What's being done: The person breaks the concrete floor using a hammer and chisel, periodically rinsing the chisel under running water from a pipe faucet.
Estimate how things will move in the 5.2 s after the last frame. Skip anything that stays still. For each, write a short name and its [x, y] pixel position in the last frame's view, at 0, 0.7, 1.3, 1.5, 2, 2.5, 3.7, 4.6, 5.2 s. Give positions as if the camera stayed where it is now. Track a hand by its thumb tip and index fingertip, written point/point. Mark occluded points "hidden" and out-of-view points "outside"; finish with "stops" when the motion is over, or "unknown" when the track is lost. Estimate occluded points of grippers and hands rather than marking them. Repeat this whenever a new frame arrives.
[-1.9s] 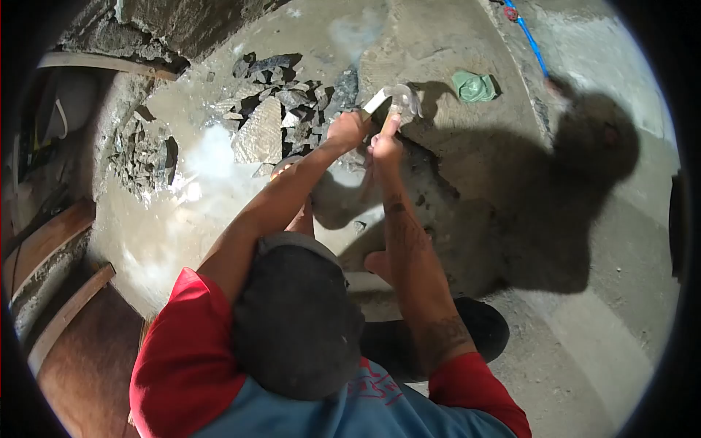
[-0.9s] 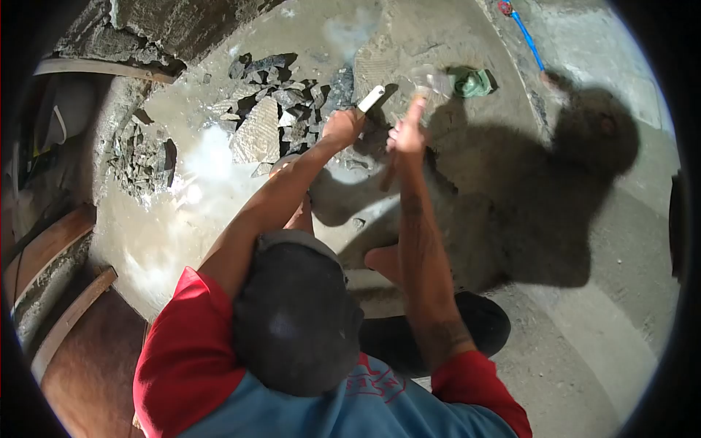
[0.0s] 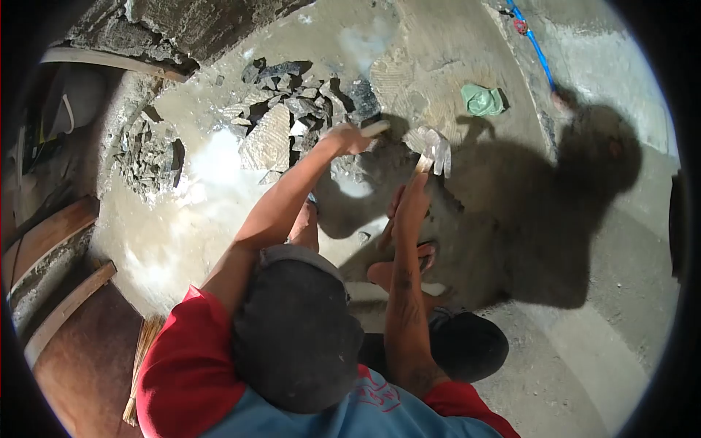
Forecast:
claw hammer with wooden handle: [419, 173] [425, 171] [465, 152] [411, 155] [425, 148] [461, 151] [447, 151] [444, 167] [440, 152]
white-handled chisel: [370, 131] [395, 130] stops
left hand: [373, 142]/[353, 142] [390, 141]/[377, 133] [388, 138]/[376, 142] [387, 137]/[376, 140] stops
right hand: [425, 176]/[400, 197] [423, 174]/[411, 185] [462, 151]/[430, 162] [419, 148]/[399, 171] [436, 141]/[411, 164] [473, 151]/[436, 163] [463, 147]/[428, 164] [461, 172]/[422, 172] [456, 146]/[424, 164]

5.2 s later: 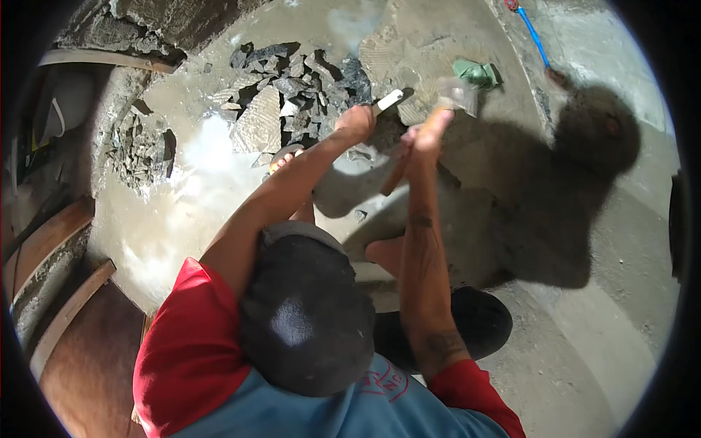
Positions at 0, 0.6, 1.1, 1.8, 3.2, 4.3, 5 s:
claw hammer with wooden handle: [433, 123] [450, 141] [432, 147] [559, 218] [184, 173] [203, 187] [211, 189]
white-handled chisel: [382, 105] [356, 98] [329, 69] [196, 128] outside outside outside
ridged concrete slab fragment: [376, 57] [359, 61] [327, 47] [333, 70] stops
left hand: [375, 116]/[368, 119] [346, 107]/[341, 109] [330, 81]/[318, 80] [203, 139]/[193, 147] outside outside outside
right hand: [449, 116]/[417, 136] [466, 139]/[429, 154] [415, 143]/[416, 156] [541, 203]/[544, 209] [128, 164]/[169, 165] [161, 189]/[194, 183] [165, 193]/[201, 183]

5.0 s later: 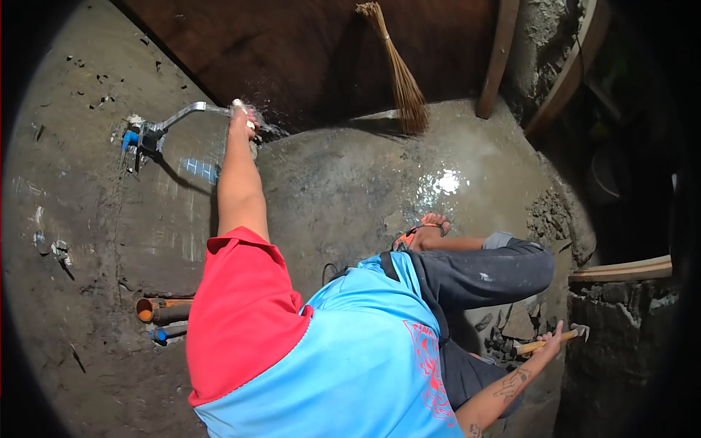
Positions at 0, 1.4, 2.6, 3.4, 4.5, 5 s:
claw hammer with wooden handle: [550, 341] [547, 340] [541, 352] [566, 398] outside outside
white-handled chisel: [241, 111] [151, 156] [215, 126] [455, 101] [530, 370] [556, 358]
left hand: [238, 105]/[250, 110] [157, 157]/[138, 159] [225, 121]/[215, 132] [448, 107]/[441, 103] [531, 369]/[537, 363] [555, 357]/[559, 348]
right hand: [564, 320]/[553, 336] [557, 319]/[549, 334] [554, 330]/[546, 336] [575, 386]/[566, 392] outside outside

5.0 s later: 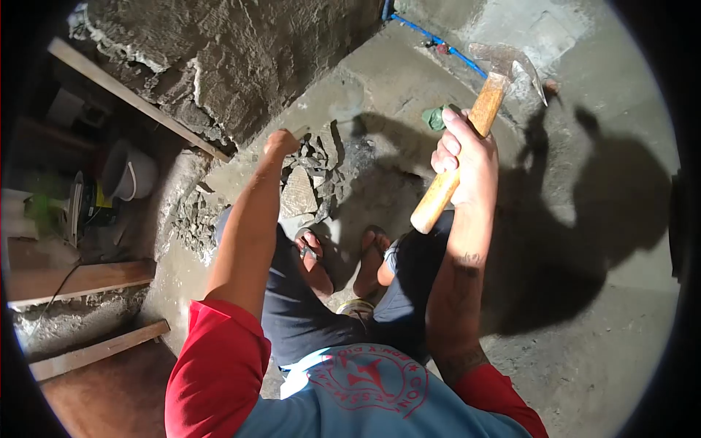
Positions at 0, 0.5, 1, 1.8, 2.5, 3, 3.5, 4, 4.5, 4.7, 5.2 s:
claw hammer with wooden handle: [473, 134] [531, 180] [460, 145] [352, 153] [364, 148] [379, 141] [514, 193] [522, 180] [527, 172] [522, 167] [506, 150]
white-handled chisel: [298, 135] [338, 129] [144, 350] outside hidden outside [126, 222] [394, 171] [354, 162] [377, 159] [388, 155]
left hand: [296, 141]/[287, 139] [339, 141]/[336, 140] [158, 353]/[152, 354] outside outside outside [143, 245]/[126, 239] [393, 173]/[379, 169] [354, 168]/[343, 164] [373, 162]/[363, 163] [389, 164]/[376, 165]
right hand: [448, 114]/[464, 127] [520, 144]/[512, 137] [443, 113]/[458, 136] [323, 136]/[348, 148] [337, 133]/[359, 146] [357, 129]/[347, 129] [510, 169]/[510, 168] [528, 146]/[531, 157] [533, 138]/[533, 143] [525, 137]/[516, 131] [505, 130]/[497, 127]

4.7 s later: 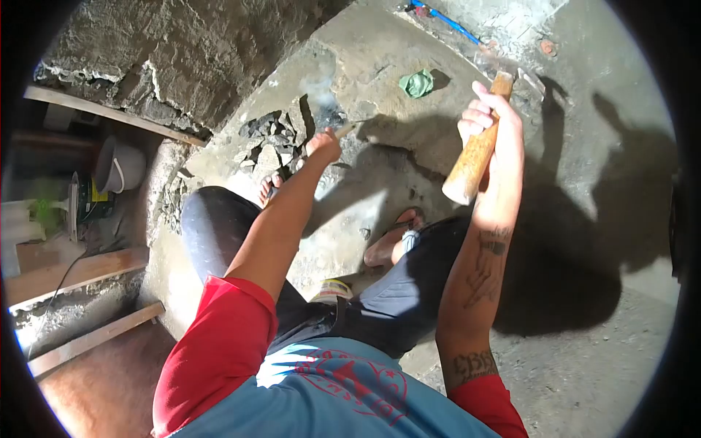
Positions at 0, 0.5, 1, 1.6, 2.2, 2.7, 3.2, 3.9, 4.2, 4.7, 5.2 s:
claw hammer with wooden handle: [485, 131] [460, 110] [433, 106] [446, 109] [431, 120] [374, 146] [371, 125] [394, 119] [383, 115] [377, 122] [442, 98]
white-handled chisel: [341, 132] [353, 127] [326, 115] [337, 103] [343, 119] [357, 127] [355, 130] [357, 131] [356, 130] [356, 130] [350, 124]
left hand: [335, 136]/[326, 137] [354, 137]/[342, 138] [328, 122]/[323, 128] [338, 113]/[330, 118] [344, 123]/[341, 132] [357, 141]/[347, 138] [350, 143]/[346, 143] [351, 142]/[347, 143] [352, 141]/[346, 141] [349, 141]/[346, 140] [350, 133]/[340, 133]
right hand: [484, 91]/[476, 85] [458, 84]/[446, 81] [431, 81]/[410, 78] [444, 86]/[435, 83] [420, 106]/[422, 109] [373, 132]/[371, 156] [373, 115]/[368, 138] [394, 123]/[374, 135] [385, 109]/[373, 132] [379, 111]/[374, 140] [455, 80]/[432, 110]

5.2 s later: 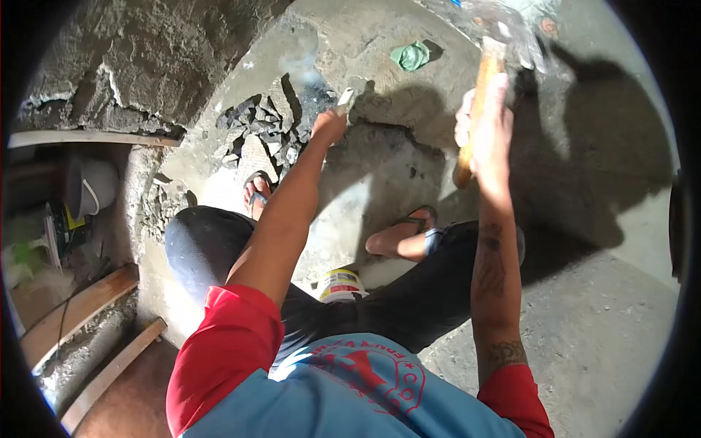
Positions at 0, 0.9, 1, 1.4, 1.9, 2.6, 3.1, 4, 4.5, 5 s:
claw hammer with wooden handle: [485, 93] [370, 123] [379, 125] [473, 118] [567, 147] [576, 163] [542, 150] [488, 138] [413, 126] [424, 107]
white-handled chisel: [343, 104] [349, 113] [343, 123] [338, 143] [344, 151] [363, 172] [361, 169] [382, 136] [376, 117] [375, 116]
left hand: [344, 114]/[332, 114] [347, 124]/[338, 121] [341, 129]/[335, 129] [339, 152]/[331, 149] [343, 165]/[331, 156] [358, 184]/[350, 178] [363, 181]/[352, 180] [383, 149]/[371, 144] [378, 130]/[368, 132] [375, 129]/[367, 132]
right hand: [503, 77]/[470, 104] [367, 104]/[365, 134] [376, 109]/[381, 139] [484, 89]/[468, 123] [581, 113]/[561, 132] [580, 122]/[566, 153] [541, 121]/[531, 141] [492, 107]/[474, 124] [422, 128]/[403, 145] [427, 109]/[406, 126]

